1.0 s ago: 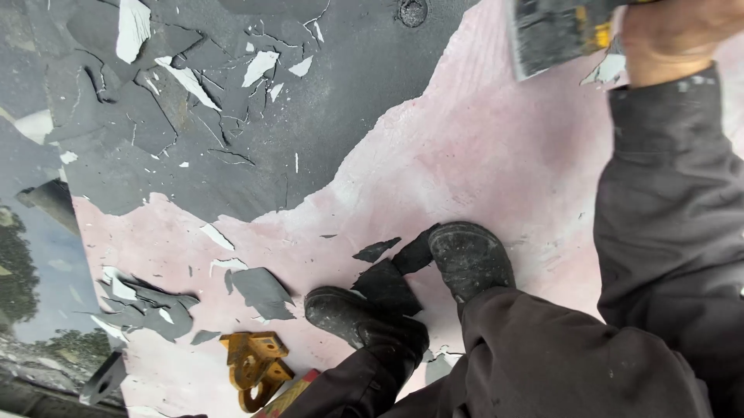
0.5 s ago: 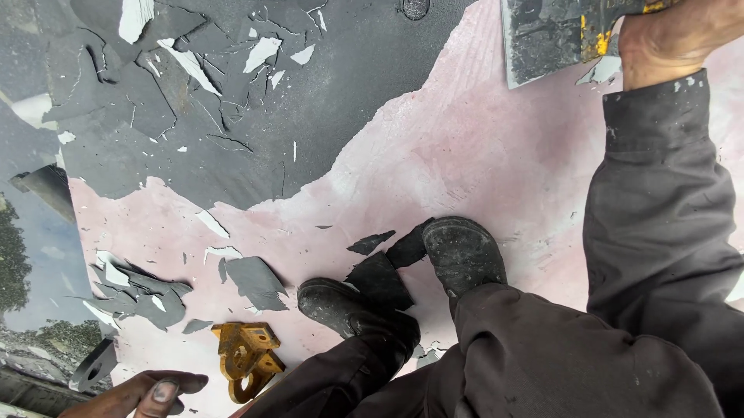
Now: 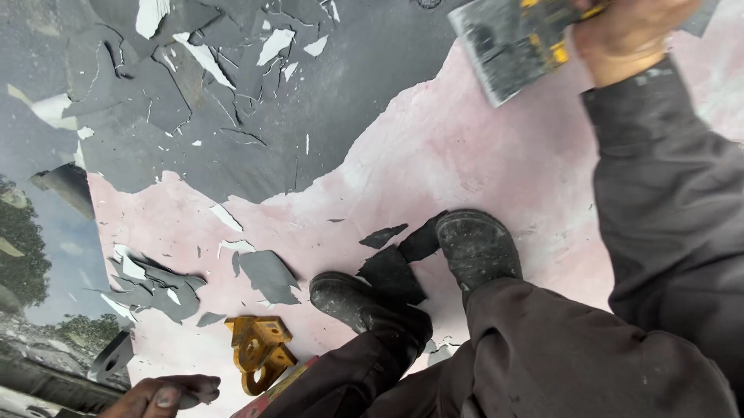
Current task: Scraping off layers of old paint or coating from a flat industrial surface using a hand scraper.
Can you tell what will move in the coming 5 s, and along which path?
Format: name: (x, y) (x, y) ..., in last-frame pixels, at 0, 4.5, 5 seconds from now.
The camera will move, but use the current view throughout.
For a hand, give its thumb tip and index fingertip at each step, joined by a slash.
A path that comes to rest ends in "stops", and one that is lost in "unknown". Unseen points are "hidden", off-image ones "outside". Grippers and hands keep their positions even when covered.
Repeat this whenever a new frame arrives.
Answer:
left hand: (137, 382)/(155, 375) (201, 337)/(215, 338) (209, 357)/(225, 349)

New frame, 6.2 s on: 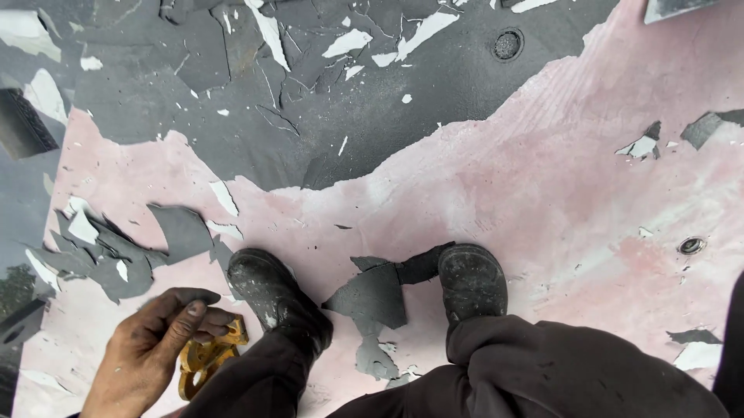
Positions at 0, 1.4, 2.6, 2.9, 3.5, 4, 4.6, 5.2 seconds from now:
wide metal scraper with yellow handle: (674, 7) (310, 177) (48, 200) (154, 254) (215, 272) (208, 275) (198, 281) (212, 271)
left hand: (197, 307)/(208, 310) (261, 335)/(257, 322) (263, 330)/(263, 316) (199, 288)/(211, 276) (198, 265)/(209, 258) (188, 254)/(199, 253) (170, 254)/(182, 250) (194, 254)/(203, 252)
right hand: (322, 309)/(306, 277) (339, 205)/(355, 205) (68, 209)/(94, 202) (167, 278)/(174, 273) (220, 275)/(238, 277) (214, 269)/(228, 254) (204, 263)/(214, 252) (214, 261)/(220, 251)

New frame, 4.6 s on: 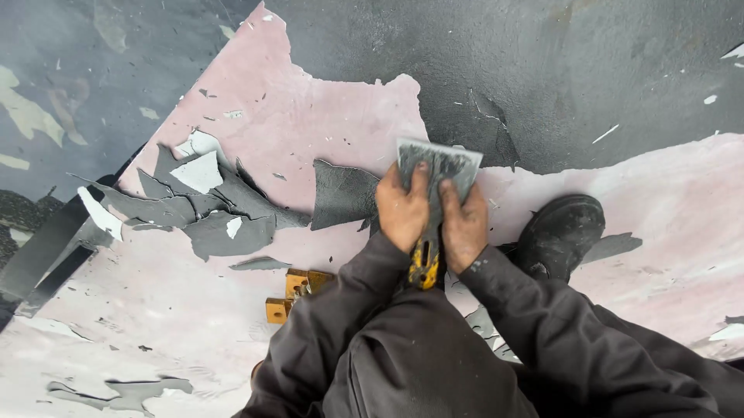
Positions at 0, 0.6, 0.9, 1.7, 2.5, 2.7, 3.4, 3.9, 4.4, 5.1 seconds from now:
wide metal scraper with yellow handle: (435, 195) (423, 185) (419, 183) (420, 178) (450, 101) (411, 150) (404, 137) (395, 134) (410, 138) (392, 99)
left hand: (420, 156)/(423, 154) (411, 161)/(411, 160) (402, 152)/(403, 149) (414, 151)/(414, 151) (418, 78)/(420, 86) (388, 137)/(396, 121) (380, 109)/(385, 105) (366, 104)/(372, 99) (387, 114)/(390, 111) (374, 61)/(377, 58)
right hand: (447, 176)/(447, 165) (435, 175)/(435, 164) (425, 176)/(423, 167) (433, 169)/(432, 162) (450, 72)/(456, 81) (418, 135)/(432, 125) (413, 115)/(419, 111) (404, 107)/(412, 110) (424, 121)/(421, 118) (414, 69)/(411, 68)

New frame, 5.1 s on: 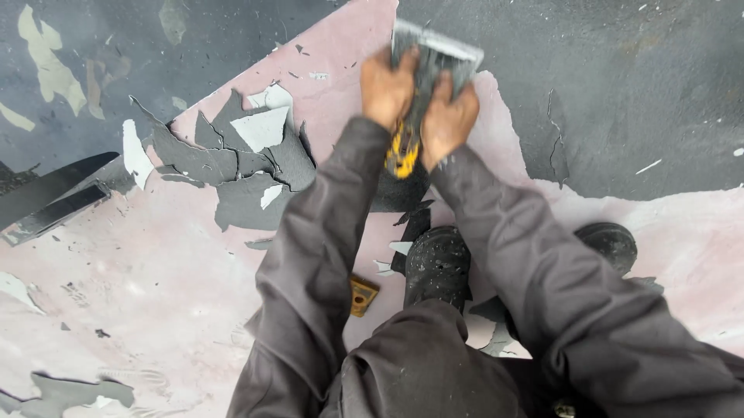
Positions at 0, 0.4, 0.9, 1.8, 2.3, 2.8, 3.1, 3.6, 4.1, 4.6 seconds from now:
wide metal scraper with yellow handle: (424, 84) (431, 148) (399, 100) (408, 83) (403, 87) (449, 134) (446, 148) (436, 134) (394, 107) (384, 89)
left hand: (415, 41)/(416, 40) (414, 112)/(416, 102) (389, 68)/(390, 72) (413, 50)/(411, 47) (411, 54)/(408, 54) (412, 40)/(412, 64) (424, 33)/(423, 49) (341, 45)/(351, 47) (372, 138)/(366, 122) (349, 88)/(350, 78)
right hand: (453, 55)/(448, 55) (447, 119)/(443, 113) (413, 90)/(409, 89) (422, 80)/(421, 84) (421, 83)/(415, 90) (467, 125)/(461, 119) (453, 152)/(455, 141) (442, 139)/(443, 129) (405, 117)/(398, 118) (393, 96)/(374, 95)

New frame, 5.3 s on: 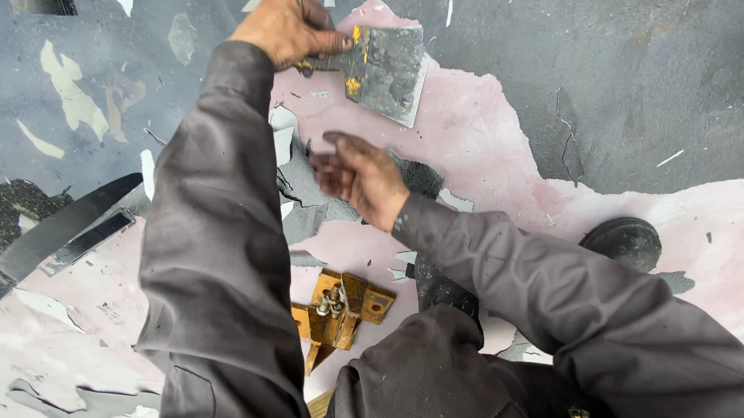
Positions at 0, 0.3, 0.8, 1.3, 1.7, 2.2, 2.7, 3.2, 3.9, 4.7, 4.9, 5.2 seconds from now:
wide metal scraper with yellow handle: (370, 67) (420, 97) (471, 132) (409, 116) (371, 29) (412, 114) (367, 52) outside (425, 138) (434, 174) (446, 150) (445, 142)
left hand: (345, 47)/(334, 42) (394, 99)/(389, 108) (462, 182)/(449, 172) (385, 183)/(394, 184) (430, 188)/(426, 187) (437, 198)/(423, 190) (435, 191)/(426, 179) (433, 188)/(424, 189) (436, 185)/(422, 180) (381, 160)/(404, 158) (426, 123)/(431, 133) (438, 114)/(427, 128)
right hand: (355, 136)/(334, 133) (378, 218)/(372, 221) (499, 166)/(478, 172) (426, 144)/(419, 157) (408, 40)/(403, 62) (425, 147)/(415, 157) (352, 86)/(347, 92) (498, 19)/(482, 29) (406, 160)/(397, 168) (434, 191)/(422, 193) (429, 174)/(418, 180) (422, 159)/(407, 172)

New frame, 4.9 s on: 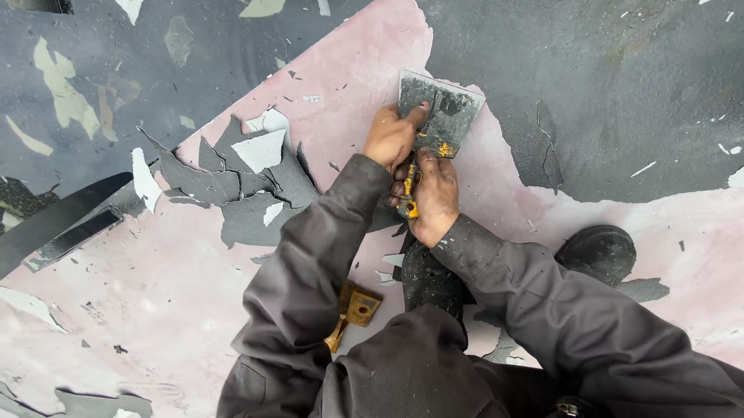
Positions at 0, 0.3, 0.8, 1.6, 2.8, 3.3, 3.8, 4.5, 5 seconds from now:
wide metal scraper with yellow handle: (435, 128) (434, 119) (430, 117) (416, 140) (471, 44) (399, 127) (448, 36) (424, 35) (412, 140)
left hand: (416, 101)/(421, 114) (428, 93)/(417, 108) (420, 83)/(424, 93) (395, 112)/(392, 112) (432, 19)/(425, 34) (379, 102)/(380, 99) (410, 21)/(403, 27) (401, 29)/(396, 50) (395, 149)/(401, 143)
right hand: (417, 149)/(407, 155) (411, 134)/(396, 145) (419, 135)/(409, 154) (415, 165)/(408, 177) (462, 77)/(456, 103) (411, 143)/(404, 168) (445, 54)/(443, 86) (428, 72)/(421, 100) (421, 181)/(407, 199)

